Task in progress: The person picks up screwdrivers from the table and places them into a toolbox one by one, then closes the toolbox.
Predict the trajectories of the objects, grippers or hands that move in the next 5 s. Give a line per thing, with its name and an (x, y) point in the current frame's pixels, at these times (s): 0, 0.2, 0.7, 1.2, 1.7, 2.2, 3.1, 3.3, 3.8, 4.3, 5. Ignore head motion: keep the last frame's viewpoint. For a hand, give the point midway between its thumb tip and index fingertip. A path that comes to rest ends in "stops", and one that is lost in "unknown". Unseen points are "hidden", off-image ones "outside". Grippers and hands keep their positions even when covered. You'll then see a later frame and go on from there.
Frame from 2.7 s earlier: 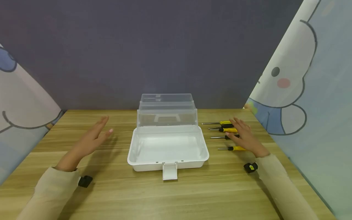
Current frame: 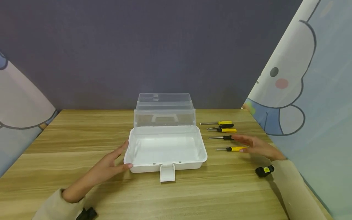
right hand: (239, 145) (239, 146) (242, 147) (244, 147) (247, 147) (246, 149) (243, 150) stops

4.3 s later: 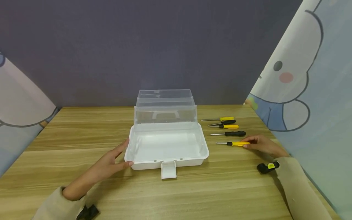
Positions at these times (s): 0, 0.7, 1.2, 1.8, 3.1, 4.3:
yellow-handled screwdriver with black collar: (233, 144) (233, 144) (233, 143) (233, 142) (234, 137) (231, 135)
right hand: (245, 146) (246, 146) (245, 145) (245, 144) (248, 139) (246, 137)

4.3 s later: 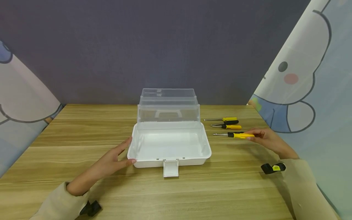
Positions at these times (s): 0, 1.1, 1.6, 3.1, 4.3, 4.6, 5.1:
yellow-handled screwdriver with black collar: (234, 135) (232, 132) (231, 130) (222, 126) (203, 125) (200, 126) (197, 123)
right hand: (249, 138) (246, 135) (245, 133) (235, 129) (215, 128) (213, 128) (209, 126)

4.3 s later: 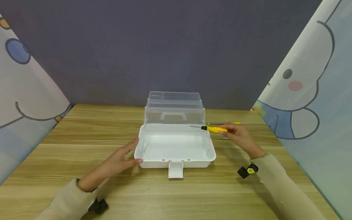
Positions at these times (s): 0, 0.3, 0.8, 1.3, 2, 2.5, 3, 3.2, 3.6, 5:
yellow-handled screwdriver with black collar: (208, 128) (205, 129) (202, 126) (199, 124) (195, 123) (191, 125) (188, 125) (187, 126) stops
right hand: (220, 131) (217, 132) (213, 129) (211, 127) (206, 126) (202, 127) (199, 127) (198, 128) (196, 129) (195, 129)

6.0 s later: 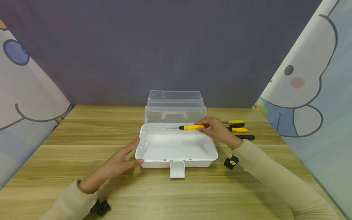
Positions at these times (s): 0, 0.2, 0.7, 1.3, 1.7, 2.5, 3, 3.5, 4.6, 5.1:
right hand: (196, 129) (196, 128) (198, 128) (196, 128) (197, 128) (197, 129) (198, 129) (200, 127) (217, 129) (225, 131)

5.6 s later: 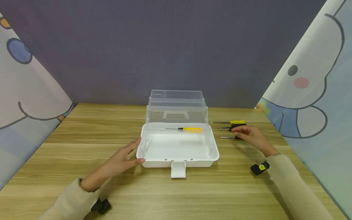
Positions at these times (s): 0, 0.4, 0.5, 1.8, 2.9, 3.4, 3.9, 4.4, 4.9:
black-handled screwdriver: (237, 137) (237, 137) (237, 137) (237, 137) (240, 138) (241, 138) (240, 135) (240, 131) (236, 127)
right hand: (236, 133) (241, 135) (243, 135) (250, 136) (250, 142) (251, 141) (251, 138) (250, 133) (246, 129)

